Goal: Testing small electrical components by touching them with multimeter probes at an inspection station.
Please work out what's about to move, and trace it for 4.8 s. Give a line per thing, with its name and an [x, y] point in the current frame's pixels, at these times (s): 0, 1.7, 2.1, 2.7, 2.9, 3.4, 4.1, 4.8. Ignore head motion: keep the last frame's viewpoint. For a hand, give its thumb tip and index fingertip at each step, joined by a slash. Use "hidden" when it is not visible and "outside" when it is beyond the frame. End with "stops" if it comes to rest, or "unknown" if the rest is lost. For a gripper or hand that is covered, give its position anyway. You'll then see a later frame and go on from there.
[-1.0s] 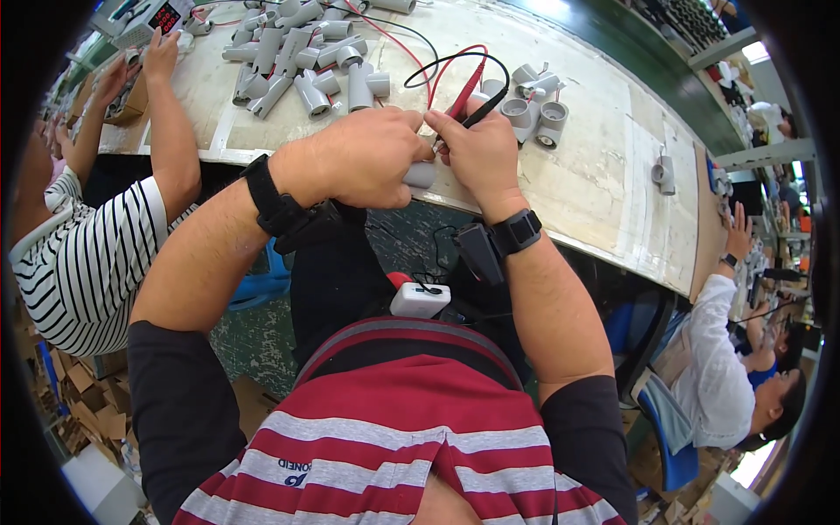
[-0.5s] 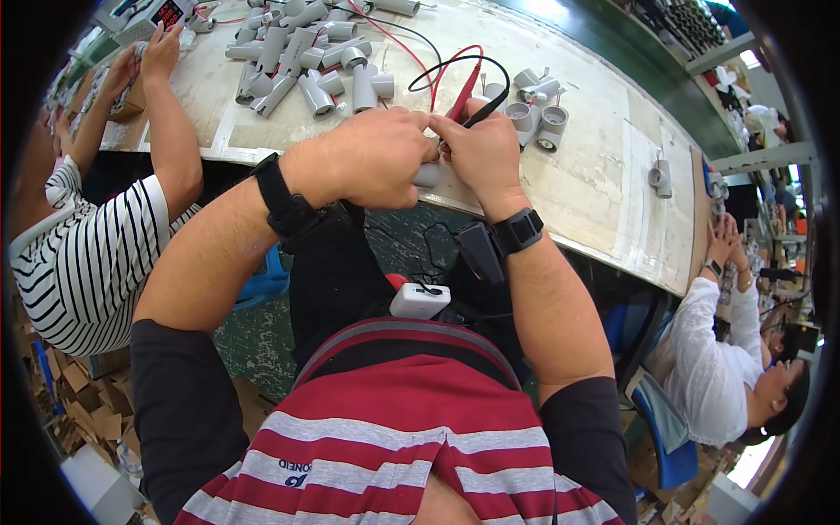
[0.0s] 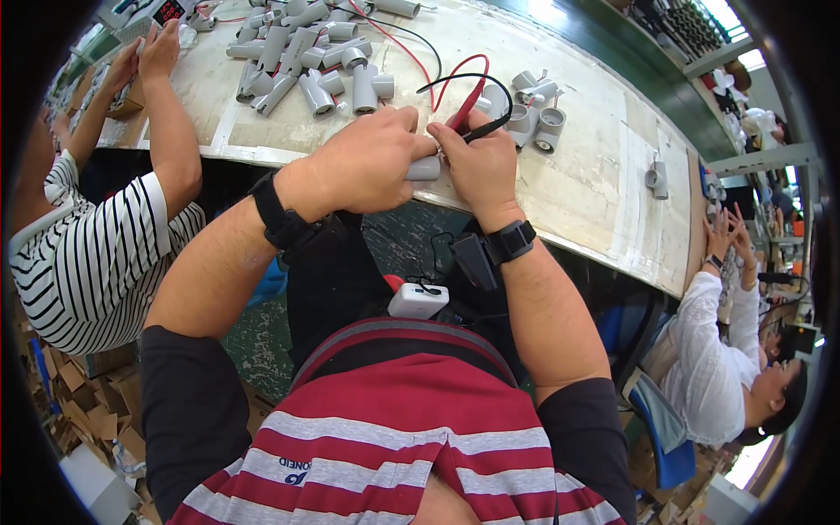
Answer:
red multimeter probe: [462, 113] [487, 129] [480, 129] [481, 126] [475, 126] [469, 123] [454, 129] [500, 142]
black multimeter probe: [480, 131] [497, 153] [490, 156] [490, 150] [489, 148] [483, 141] [464, 149] [509, 162]
grey T-shaped plastic component: [421, 168] [402, 155] [402, 155] [405, 151] [405, 151] [401, 148] [393, 153] [392, 141]
left hand: [403, 181]/[425, 155] [418, 180]/[420, 153] [419, 180]/[419, 154] [422, 174]/[421, 151] [422, 173]/[420, 150] [419, 171]/[417, 146] [416, 175]/[416, 148] [392, 166]/[394, 134]
right hand: [432, 124]/[445, 134] [447, 139]/[454, 142] [437, 142]/[448, 144] [440, 138]/[454, 141] [439, 137]/[452, 140] [435, 132]/[450, 137] [431, 136]/[439, 141] [461, 142]/[467, 153]

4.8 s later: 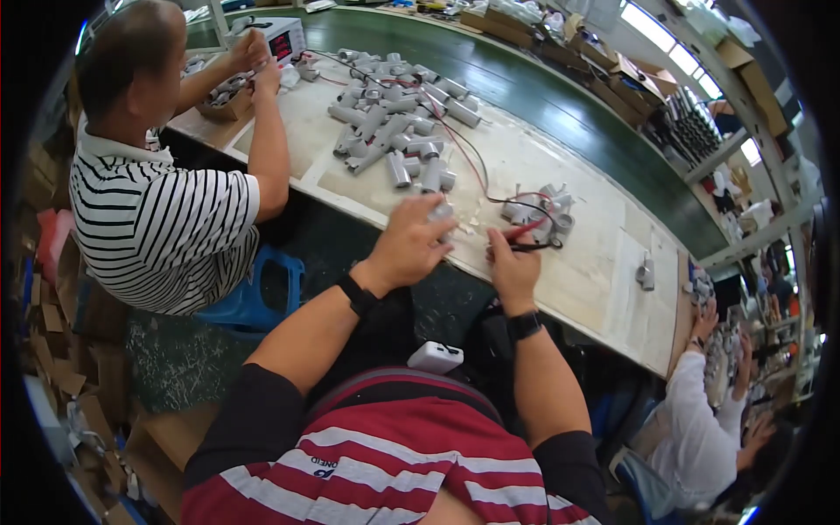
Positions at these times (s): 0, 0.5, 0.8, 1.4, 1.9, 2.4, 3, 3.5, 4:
red multimeter probe: [517, 232] [542, 251] [506, 245] [448, 214] [435, 195] [457, 167] [513, 200] [429, 208] [478, 226]
black multimeter probe: [522, 248] [548, 265] [520, 262] [497, 195] [493, 174] [545, 182] [438, 270] [568, 205] [467, 234]
grey T-shaped plastic component: [440, 219] [321, 113] hidden hidden hidden hidden hidden hidden hidden
grey T-shaped plastic component: [517, 210] [517, 210] [517, 210] [503, 208] [484, 202] [495, 208] stops
left hand: [437, 239]/[443, 215] [330, 112]/[317, 102] [479, 263]/[486, 247] [461, 235]/[464, 226] [458, 211]/[455, 207] [472, 181]/[469, 179] [508, 224]/[509, 214] [456, 222]/[458, 215] [480, 269]/[485, 246]
right hand: [489, 229]/[492, 239] [520, 254]/[524, 260] [492, 254]/[493, 257] [509, 203]/[498, 190] [484, 184]/[495, 189] [528, 180]/[522, 195] [458, 235]/[465, 227] [559, 188]/[541, 214] [453, 238]/[461, 239]

